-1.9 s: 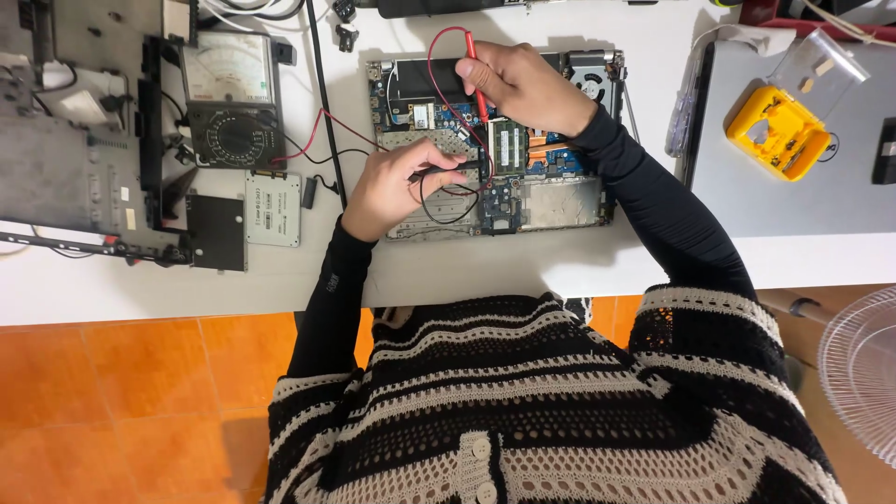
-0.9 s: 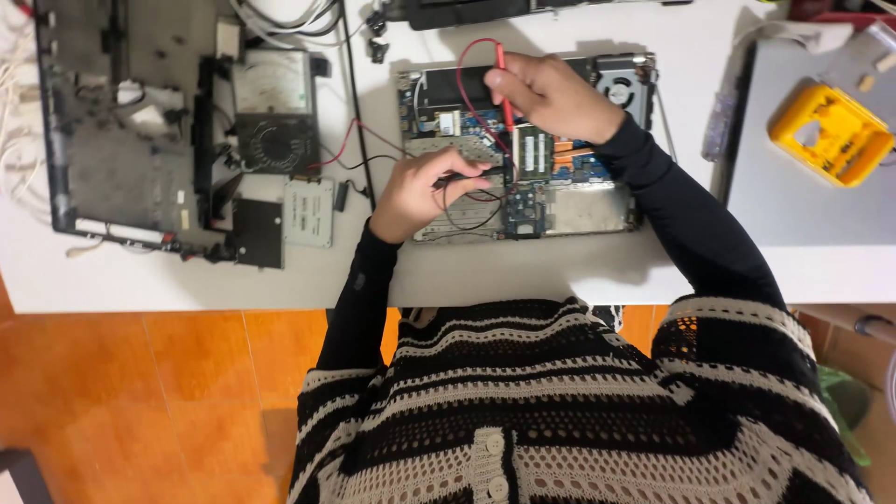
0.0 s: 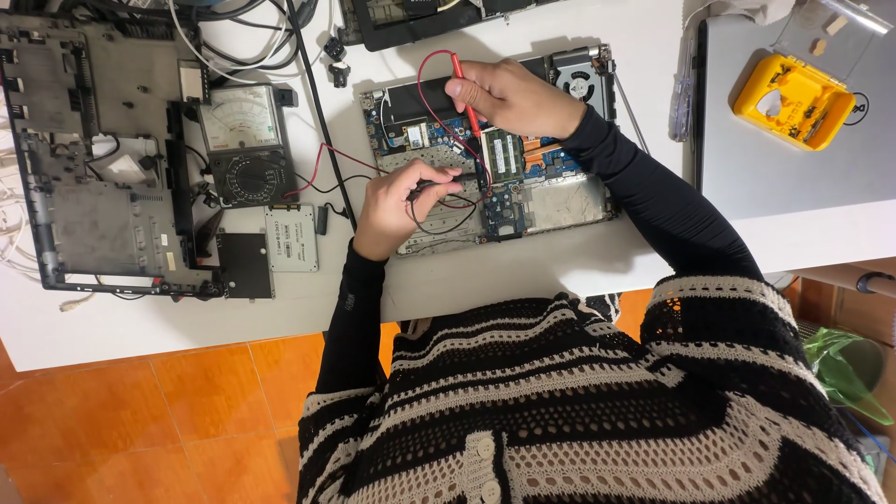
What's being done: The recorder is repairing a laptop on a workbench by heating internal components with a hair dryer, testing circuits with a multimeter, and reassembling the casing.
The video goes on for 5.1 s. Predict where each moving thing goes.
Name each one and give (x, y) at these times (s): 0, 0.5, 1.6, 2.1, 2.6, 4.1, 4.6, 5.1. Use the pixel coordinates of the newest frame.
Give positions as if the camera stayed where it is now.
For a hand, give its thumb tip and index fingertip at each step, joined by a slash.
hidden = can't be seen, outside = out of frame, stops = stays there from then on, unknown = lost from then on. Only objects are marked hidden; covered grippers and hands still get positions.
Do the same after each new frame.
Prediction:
red multimeter probe: (465, 95) (466, 97) (458, 103) (441, 86) hidden (217, 109) stops
black multimeter probe: (442, 182) (445, 177) (434, 186) (402, 183) outside hidden hidden hidden
left hand: (454, 187)/(442, 180) (452, 183)/(440, 178) (444, 187)/(429, 178) (422, 193)/(409, 182) outside (323, 184)/(315, 152) (417, 208)/(396, 177) (414, 197)/(397, 166)
right hand: (453, 90)/(460, 101) (455, 90)/(462, 105) (450, 93)/(457, 106) (441, 71)/(445, 90) unknown

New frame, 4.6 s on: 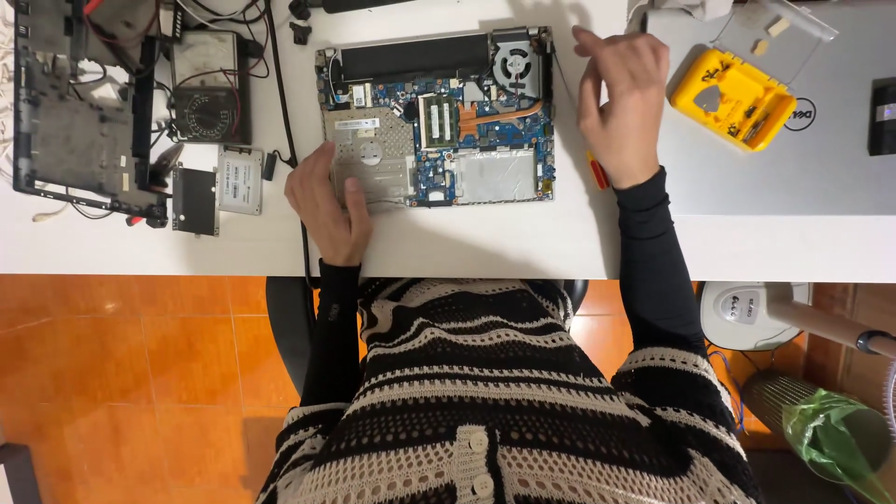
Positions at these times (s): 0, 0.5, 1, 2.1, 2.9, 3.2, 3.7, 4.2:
black laptop bottom cover: (84, 105) (84, 105) (84, 105) (104, 133) outside outside outside outside
left hand: (350, 178)/(331, 146) (349, 167)/(337, 138) (356, 153)/(341, 128) (89, 196)/(92, 201) outside outside outside outside
right hand: (606, 74)/(580, 40) (584, 84)/(563, 58) (563, 105)/(542, 84) (565, 116)/(543, 104) (565, 123)/(537, 112) (558, 122)/(534, 110) (588, 79)/(563, 61) outside

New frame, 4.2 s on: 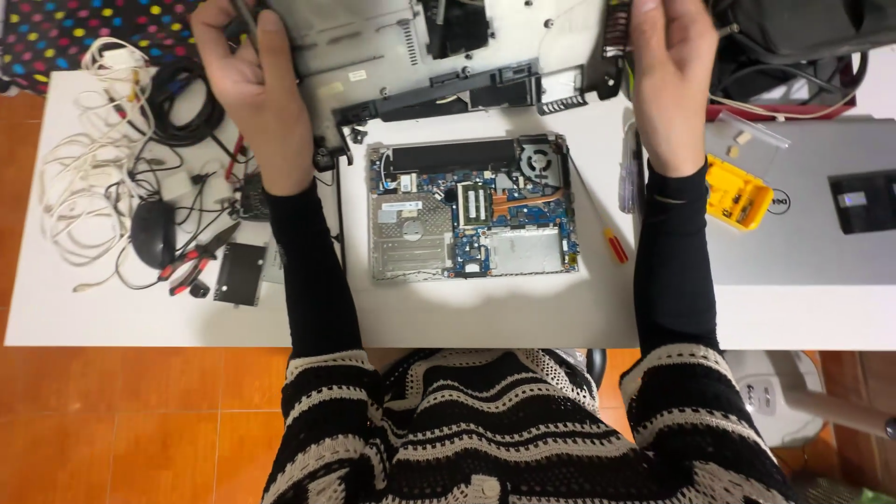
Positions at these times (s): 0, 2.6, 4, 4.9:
black laptop bottom cover: (448, 49) (502, 138) (451, 204) (449, 208)
left hand: (267, 24)/(248, 17) (287, 125)/(306, 127) (357, 213)/(346, 189) (373, 219)/(347, 194)

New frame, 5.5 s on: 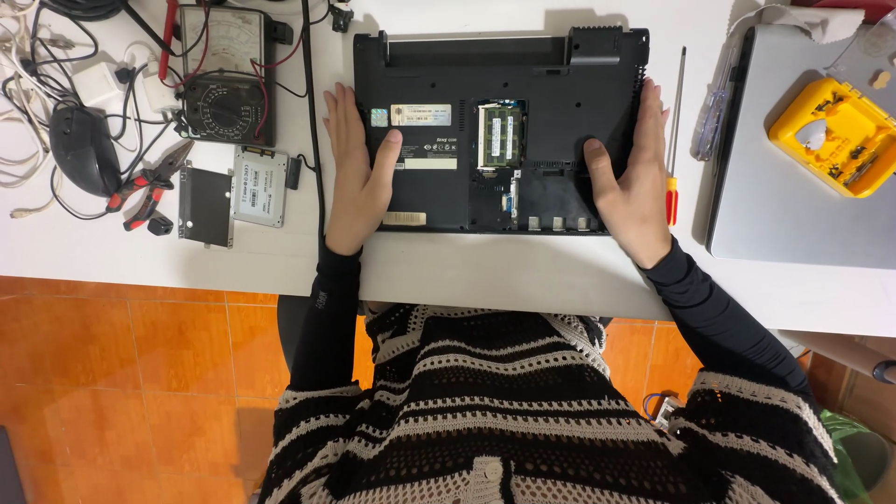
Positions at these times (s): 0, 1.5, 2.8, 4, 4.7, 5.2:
left hand: (398, 137)/(347, 90) (404, 141)/(357, 88) (426, 113)/(387, 58) (478, 134)/(455, 76) (425, 128)/(400, 79) (436, 116)/(388, 61)
right hand: (592, 149)/(655, 86) (589, 149)/(652, 88) (577, 118)/(613, 44) (555, 95)/(563, 84) (586, 119)/(605, 79) (592, 77)/(615, 12)

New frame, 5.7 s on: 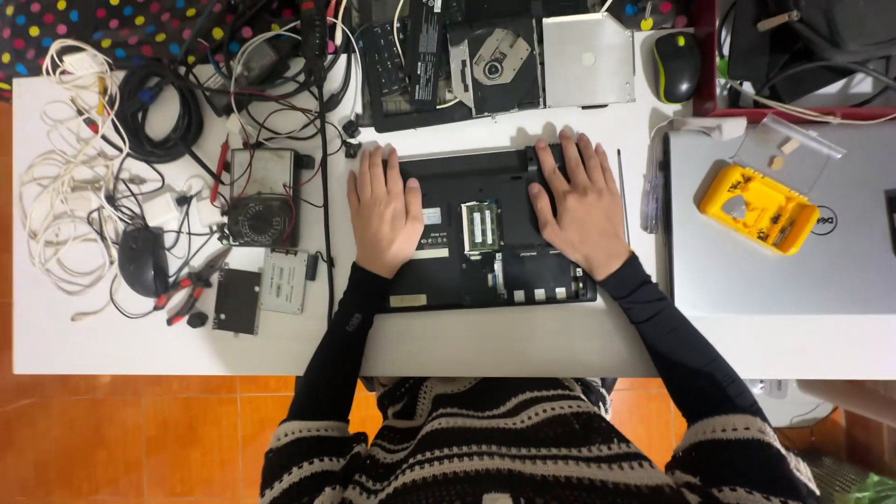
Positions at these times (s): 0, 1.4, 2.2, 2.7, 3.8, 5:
black laptop bottom cover: (480, 228) (479, 219) (485, 225) (483, 235) (484, 247) (487, 263)
laptop body with blue motherboard: (480, 228) (480, 220) (491, 226) (492, 223) (482, 243) (459, 257)
left hand: (410, 183)/(389, 152) (374, 172)/(360, 157) (364, 169)/(360, 141) (343, 219)/(344, 188) (336, 217)/(331, 193) (358, 248)/(359, 217)
right hand: (535, 187)/(542, 141) (559, 165)/(593, 136) (582, 158)/(588, 140) (592, 195)/(619, 172) (645, 193)/(625, 175) (621, 250)/(660, 200)

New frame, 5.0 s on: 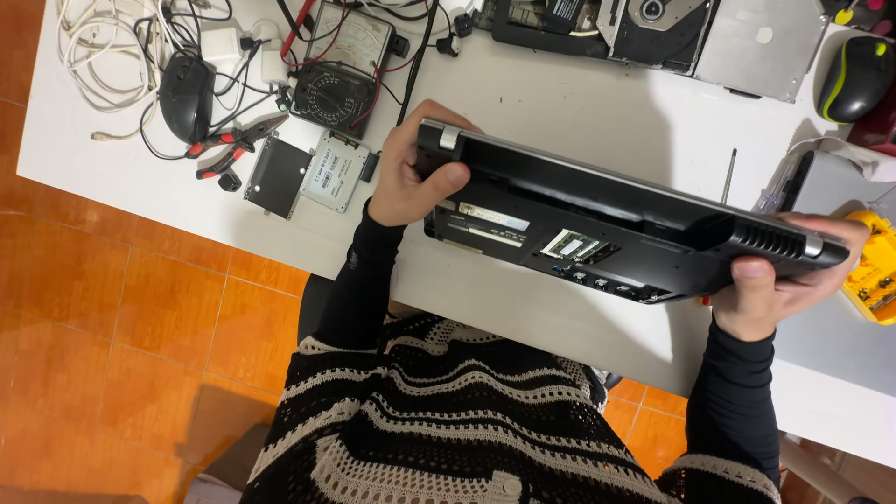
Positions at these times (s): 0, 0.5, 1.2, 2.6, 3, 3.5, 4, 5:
black laptop bottom cover: (588, 235) (597, 241) (595, 236) (614, 169) (615, 174) (607, 150) (596, 157) (580, 160)
laptop body with blue motherboard: (591, 221) (604, 225) (601, 222) (614, 176) (617, 180) (613, 150) (598, 155) (582, 157)
left hand: (465, 172)/(466, 137) (495, 211)/(468, 151) (496, 208)/(462, 151) (491, 189)/(497, 141) (496, 187)/(495, 153) (485, 179)/(492, 139) (480, 184)/(491, 154) (504, 203)/(508, 194)
right hand: (738, 270)/(794, 231) (748, 288)/(820, 244) (737, 287)/(829, 237) (779, 128)/(779, 127) (774, 121)/(744, 112) (732, 166)/(731, 127) (728, 191)/(727, 196) (658, 261)/(660, 208)

